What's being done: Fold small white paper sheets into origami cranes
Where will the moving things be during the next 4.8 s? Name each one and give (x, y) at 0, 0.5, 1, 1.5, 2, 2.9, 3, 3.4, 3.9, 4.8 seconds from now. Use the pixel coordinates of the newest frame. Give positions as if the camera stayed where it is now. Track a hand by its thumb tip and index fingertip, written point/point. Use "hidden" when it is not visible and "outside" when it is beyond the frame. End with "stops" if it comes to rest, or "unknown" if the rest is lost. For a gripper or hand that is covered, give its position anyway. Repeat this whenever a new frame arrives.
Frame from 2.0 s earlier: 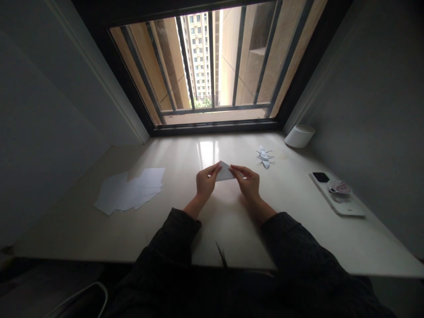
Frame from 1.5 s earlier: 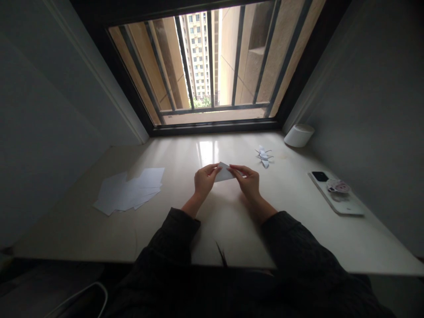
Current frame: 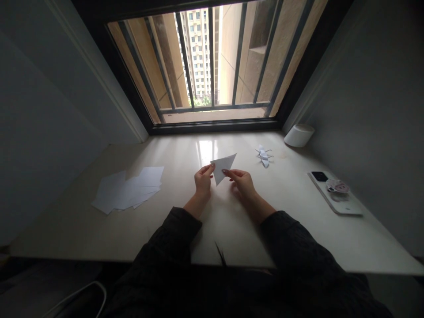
left hand: (215, 163)/(215, 165) (217, 164)/(217, 165) (224, 168)/(224, 175) (226, 169)/(225, 176) (227, 170)/(224, 178) (221, 168)/(215, 162) (220, 167)/(207, 153) (224, 170)/(223, 170) (207, 158)/(206, 159) (209, 160)/(208, 165)
right hand: (224, 171)/(224, 174) (225, 173)/(228, 179) (228, 170)/(229, 175) (245, 160)/(244, 163) (248, 160)/(246, 166) (230, 173)/(232, 176) (232, 169)/(233, 174) (227, 171)/(226, 176) (223, 173)/(224, 180) (235, 165)/(234, 168)

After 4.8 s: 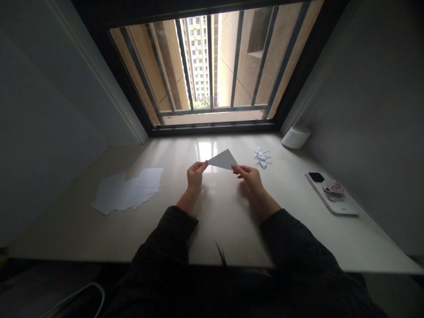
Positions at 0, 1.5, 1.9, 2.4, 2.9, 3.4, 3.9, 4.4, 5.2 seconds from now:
small white paper sheet: (224, 160) (219, 166) (223, 172) (221, 165) (223, 163) (225, 162) stops
left hand: (208, 161)/(207, 166) (211, 163)/(211, 165) (219, 167)/(220, 170) (211, 163)/(212, 167) (207, 162)/(208, 166) (208, 162)/(209, 164) (210, 162)/(209, 164) stops
right hand: (233, 166)/(233, 169) (245, 159)/(233, 158) (231, 171)/(227, 163) (236, 165)/(236, 168) (240, 162)/(241, 167) (242, 161)/(243, 165) (239, 162)/(240, 166) (239, 163)/(239, 166) (238, 163)/(244, 169)

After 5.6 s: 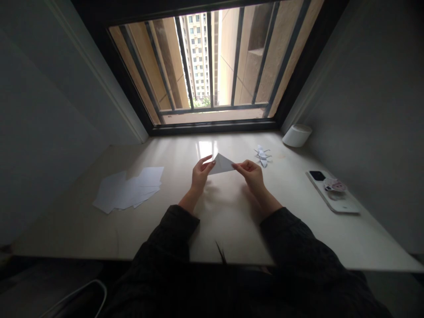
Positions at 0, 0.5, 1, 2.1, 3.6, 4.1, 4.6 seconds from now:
small white paper sheet: (221, 164) (221, 167) (226, 172) (223, 171) (226, 167) (213, 161) (225, 167)
left hand: (215, 163)/(212, 157) (217, 164)/(214, 159) (223, 167)/(221, 163) (220, 167)/(219, 167) (219, 165)/(218, 167) (206, 158)/(206, 160) (217, 165)/(218, 166)
right hand: (235, 166)/(241, 170) (232, 168)/(233, 162) (229, 169)/(229, 163) (232, 167)/(241, 152) (225, 170)/(225, 172) (230, 167)/(229, 167) (225, 172)/(228, 177)

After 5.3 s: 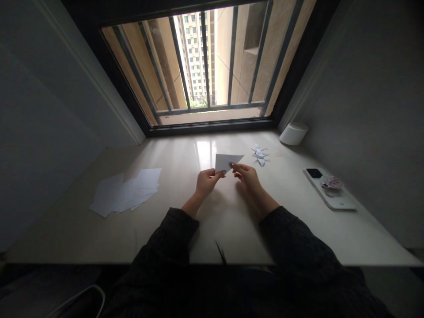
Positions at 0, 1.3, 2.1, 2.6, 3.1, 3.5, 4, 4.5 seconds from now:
small white paper sheet: (225, 162) (218, 164) (217, 166) (223, 160) (222, 160) (219, 164) (221, 159) (225, 157)
left hand: (225, 172)/(224, 174) (215, 172)/(212, 175) (213, 173)/(210, 177) (210, 164)/(209, 161) (221, 170)/(221, 170) (206, 160)/(205, 161) (205, 160)/(205, 161) (208, 163)/(207, 167)
right hand: (232, 164)/(233, 170) (234, 166)/(234, 170) (229, 169)/(228, 164) (226, 172)/(227, 175) (222, 173)/(222, 175) (219, 177)/(221, 180) (226, 170)/(227, 174) (233, 164)/(233, 168)

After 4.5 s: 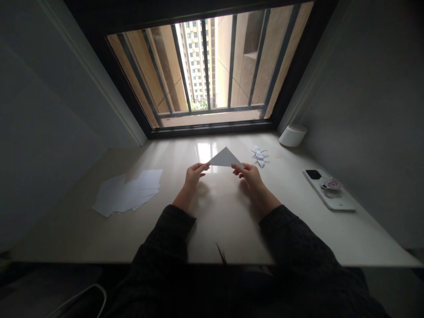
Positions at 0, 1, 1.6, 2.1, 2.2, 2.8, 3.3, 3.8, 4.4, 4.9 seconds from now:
small white paper sheet: (225, 158) (220, 164) (218, 165) (219, 166) (218, 165) (221, 165) stops
right hand: (233, 165)/(233, 169) (226, 171)/(227, 176) (224, 172)/(225, 166) (224, 175)/(227, 167) (226, 171)/(228, 172) (232, 165)/(232, 170) (231, 166)/(231, 169) (232, 165)/(231, 168) (232, 164)/(234, 168) (232, 166)/(237, 166)

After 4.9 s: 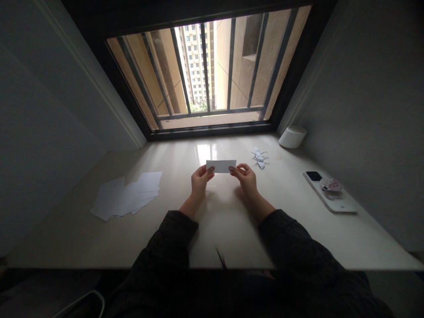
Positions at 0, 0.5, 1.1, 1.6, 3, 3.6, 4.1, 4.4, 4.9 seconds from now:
left hand: (213, 168)/(210, 165) (212, 167)/(210, 167) (211, 166)/(209, 168) (211, 167)/(209, 168) (219, 171)/(217, 172) (221, 171)/(218, 173) (218, 170)/(216, 172) (216, 168)/(213, 170) (214, 169)/(212, 171)
right hand: (232, 168)/(237, 169) (232, 168)/(239, 170) (232, 169)/(239, 170) (231, 168)/(239, 170) (236, 165)/(243, 162) (223, 175)/(223, 175) (234, 167)/(235, 167) (234, 166)/(235, 167) (228, 174)/(231, 175)

